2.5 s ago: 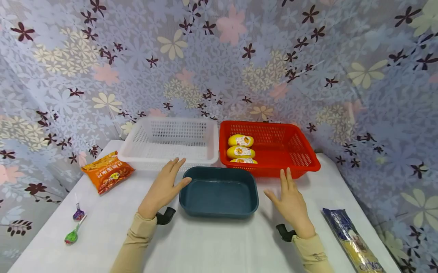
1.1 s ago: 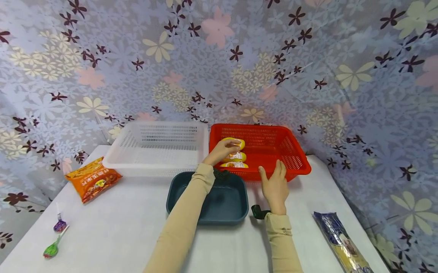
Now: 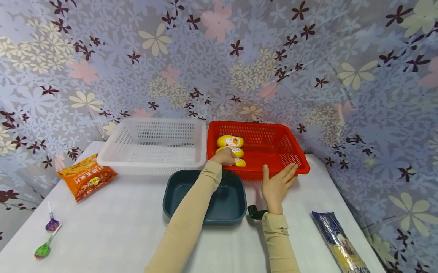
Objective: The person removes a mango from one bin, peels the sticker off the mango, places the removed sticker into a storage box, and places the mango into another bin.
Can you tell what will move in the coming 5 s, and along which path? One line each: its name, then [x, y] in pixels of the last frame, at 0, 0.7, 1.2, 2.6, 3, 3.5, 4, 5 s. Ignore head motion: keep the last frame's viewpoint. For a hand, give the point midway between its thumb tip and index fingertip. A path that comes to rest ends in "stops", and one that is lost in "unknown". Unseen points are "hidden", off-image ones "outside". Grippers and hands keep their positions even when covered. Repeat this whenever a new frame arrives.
yellow mango: [237, 162] [237, 162] [241, 153] [222, 182] [223, 208] [228, 249] [220, 249] [211, 245]
white fruit sticker: hidden hidden [239, 149] [221, 180] [221, 205] [225, 246] [218, 246] [210, 242]
left hand: [241, 160] [241, 163] [246, 151] [228, 182] [228, 207] [231, 246] [225, 246] [217, 242]

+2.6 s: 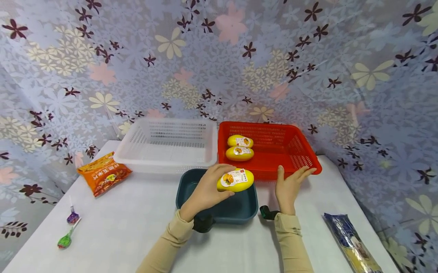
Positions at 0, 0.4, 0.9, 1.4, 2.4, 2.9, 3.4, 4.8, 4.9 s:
yellow mango: [235, 180] [236, 205] [241, 246] [233, 246] [224, 242] stops
white fruit sticker: [234, 178] [234, 203] [238, 243] [231, 243] [222, 239] [221, 239] [221, 238] [225, 243] [221, 244]
left hand: [240, 181] [240, 205] [243, 244] [236, 244] [229, 240] [227, 240] [225, 240] [236, 230] [234, 231]
right hand: [299, 165] [298, 165] [298, 165] [298, 166] [294, 172] [254, 202] [231, 230] [229, 234] [230, 236]

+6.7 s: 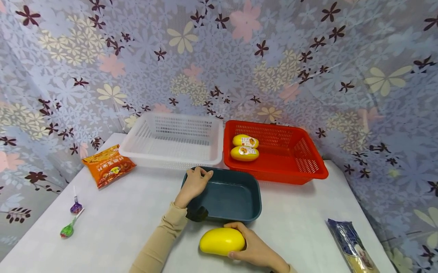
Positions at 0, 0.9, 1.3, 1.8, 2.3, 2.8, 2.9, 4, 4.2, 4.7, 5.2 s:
yellow mango: [222, 241] [223, 242] [223, 241] [223, 241] [222, 241] [212, 239] [211, 232] [196, 149] [197, 154] [201, 151] [201, 151]
left hand: [215, 174] [221, 172] [211, 164] [169, 151] [180, 157] [171, 152] [167, 152] [156, 151] stops
right hand: [231, 237] [231, 236] [231, 236] [230, 236] [231, 236] [222, 231] [222, 224] [204, 148] [204, 152] [208, 152] [228, 161]

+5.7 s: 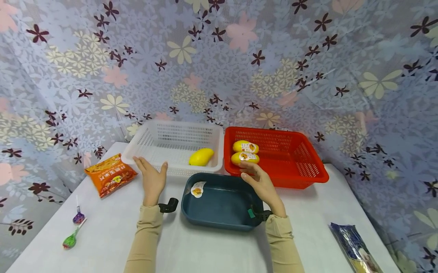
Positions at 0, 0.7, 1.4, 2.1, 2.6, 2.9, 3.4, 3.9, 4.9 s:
yellow mango: [245, 159] [245, 159] [245, 159] [245, 159] [245, 159] [245, 159] [245, 159] [250, 158] [257, 153]
white fruit sticker: [247, 156] [247, 156] [247, 156] [247, 156] [247, 156] [247, 156] [247, 156] [252, 154] [262, 150]
left hand: [159, 160] [168, 162] [207, 162] [241, 146] [257, 131] [258, 134] [258, 142] [258, 151] [265, 149]
right hand: [246, 168] [290, 166] [297, 170] [304, 170] stops

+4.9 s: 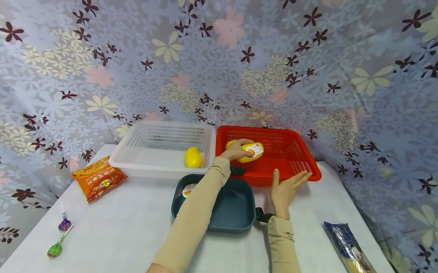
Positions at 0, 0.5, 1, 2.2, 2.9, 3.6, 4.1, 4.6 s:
yellow mango: [250, 152] [249, 150] [247, 173] [223, 239] [225, 253] [223, 250] stops
white fruit sticker: [255, 149] [252, 150] [249, 175] [224, 246] [226, 258] [223, 251] stops
left hand: [258, 149] [256, 148] [252, 172] [226, 244] [226, 259] [225, 244] stops

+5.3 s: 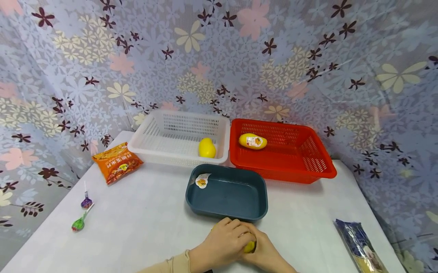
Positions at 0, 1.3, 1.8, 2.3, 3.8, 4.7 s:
yellow mango: [241, 243] [239, 242] [235, 240] stops
white fruit sticker: hidden hidden [227, 234] [232, 237] [218, 182] [220, 184]
left hand: [254, 240] [252, 243] [242, 222] [246, 226] [224, 177] [227, 180]

